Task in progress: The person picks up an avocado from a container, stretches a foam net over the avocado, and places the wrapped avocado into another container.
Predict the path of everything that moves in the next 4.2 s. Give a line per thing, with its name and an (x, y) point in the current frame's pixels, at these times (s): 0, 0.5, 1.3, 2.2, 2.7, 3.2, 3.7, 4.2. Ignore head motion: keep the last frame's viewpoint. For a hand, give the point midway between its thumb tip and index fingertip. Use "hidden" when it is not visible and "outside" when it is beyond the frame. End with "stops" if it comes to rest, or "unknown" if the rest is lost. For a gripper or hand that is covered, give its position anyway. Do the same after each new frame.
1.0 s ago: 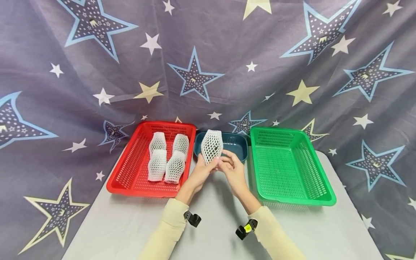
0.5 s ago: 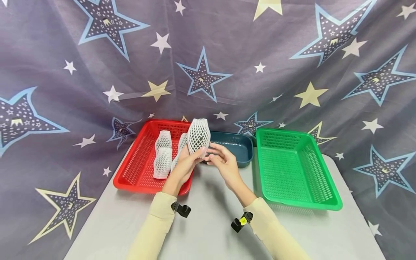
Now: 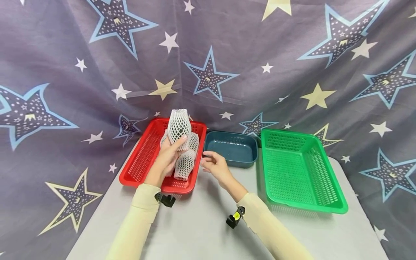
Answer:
avocado wrapped in white foam net: (179, 129) (170, 126) (167, 132) (179, 137) stops
left hand: (179, 133) (167, 129) (165, 136) (169, 140) (172, 144) (171, 143) (171, 143) (171, 132)
right hand: (197, 157) (193, 165) stops

